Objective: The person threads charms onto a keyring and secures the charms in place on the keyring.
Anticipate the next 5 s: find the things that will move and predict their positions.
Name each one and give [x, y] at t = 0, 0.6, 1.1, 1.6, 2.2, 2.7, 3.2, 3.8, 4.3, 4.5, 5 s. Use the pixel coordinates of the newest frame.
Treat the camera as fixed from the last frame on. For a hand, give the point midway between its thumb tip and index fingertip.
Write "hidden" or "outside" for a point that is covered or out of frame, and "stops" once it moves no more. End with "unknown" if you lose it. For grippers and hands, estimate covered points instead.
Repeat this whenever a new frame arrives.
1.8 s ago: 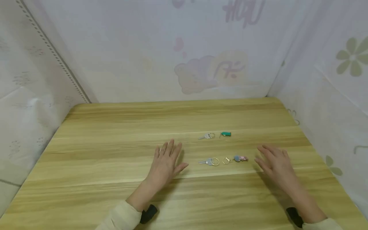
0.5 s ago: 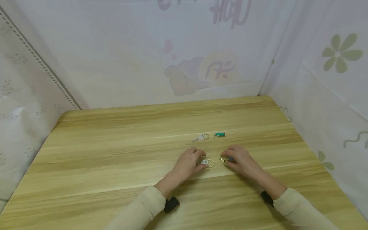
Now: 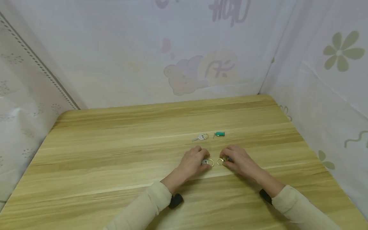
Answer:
silver key on a gold ring: [206, 162] [207, 162] [209, 164] [211, 166] [214, 163] [215, 163] [216, 162] [215, 161] stops
pink and blue charm with gold clasp: [227, 160] [224, 162] [222, 164] [222, 163] [227, 171] [228, 172] [219, 162] [217, 167] [215, 167] stops

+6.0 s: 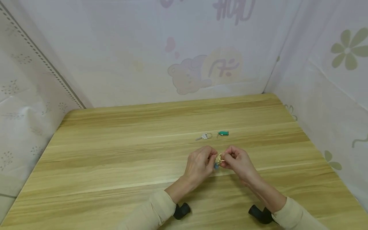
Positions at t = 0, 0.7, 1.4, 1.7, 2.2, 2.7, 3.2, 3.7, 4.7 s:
silver key on a gold ring: [218, 159] [218, 158] [219, 158] [220, 157] [220, 157] [221, 155] [220, 154] [220, 156] [214, 146]
pink and blue charm with gold clasp: [217, 164] [217, 164] [222, 159] [223, 158] [222, 158] [223, 155] [223, 155] [223, 157] [224, 158]
left hand: [211, 156] [211, 156] [213, 155] [213, 154] [213, 153] [215, 150] [213, 151] [213, 151] [210, 143]
right hand: [219, 157] [219, 158] [220, 158] [221, 158] [221, 157] [222, 155] [221, 155] [221, 153] [215, 144]

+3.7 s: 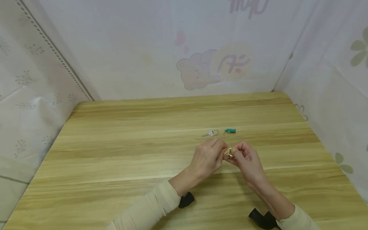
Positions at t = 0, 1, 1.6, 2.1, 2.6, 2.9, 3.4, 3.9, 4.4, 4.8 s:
silver key on a gold ring: [227, 154] [221, 143] [220, 150] [221, 149] [221, 153] [221, 150] [221, 146] [220, 149] [220, 148] [220, 146]
pink and blue charm with gold clasp: [231, 155] [232, 156] [232, 156] [234, 158] [226, 150] [226, 148] [234, 157] [225, 148] [225, 147] [232, 156]
left hand: [221, 148] [217, 140] [216, 143] [217, 142] [216, 147] [216, 145] [215, 141] stops
right hand: [228, 151] [223, 141] [222, 144] [223, 145] [222, 148] [223, 146] stops

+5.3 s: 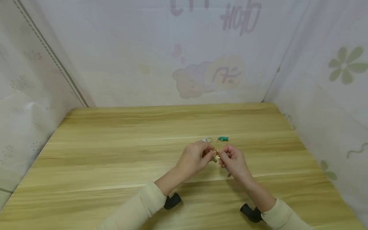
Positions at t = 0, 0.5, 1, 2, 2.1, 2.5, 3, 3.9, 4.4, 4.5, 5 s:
pink and blue charm with gold clasp: [219, 157] [218, 160] [218, 158] [222, 167] [223, 167] [219, 159] [220, 157] [222, 163] [221, 165] [220, 165] [223, 162]
left hand: [210, 153] [208, 155] [208, 154] [208, 152] [208, 152] [210, 152] [210, 154] [207, 147] [205, 148] [205, 148] [209, 148]

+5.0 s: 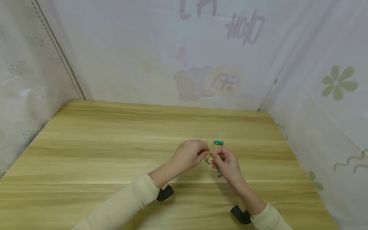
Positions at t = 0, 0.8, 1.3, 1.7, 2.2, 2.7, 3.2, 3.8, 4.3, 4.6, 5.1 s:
pink and blue charm with gold clasp: [217, 169] [219, 171] [218, 170] [220, 169] [219, 171] [220, 170] [213, 160] [218, 170] [219, 169] [213, 160] [218, 169]

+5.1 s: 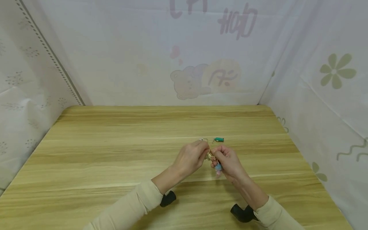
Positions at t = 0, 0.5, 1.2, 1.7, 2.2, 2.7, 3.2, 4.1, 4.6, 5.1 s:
pink and blue charm with gold clasp: [218, 167] [212, 156] [219, 167] [219, 166] [220, 167] [218, 168] [218, 167] [217, 168] [218, 167] [221, 170]

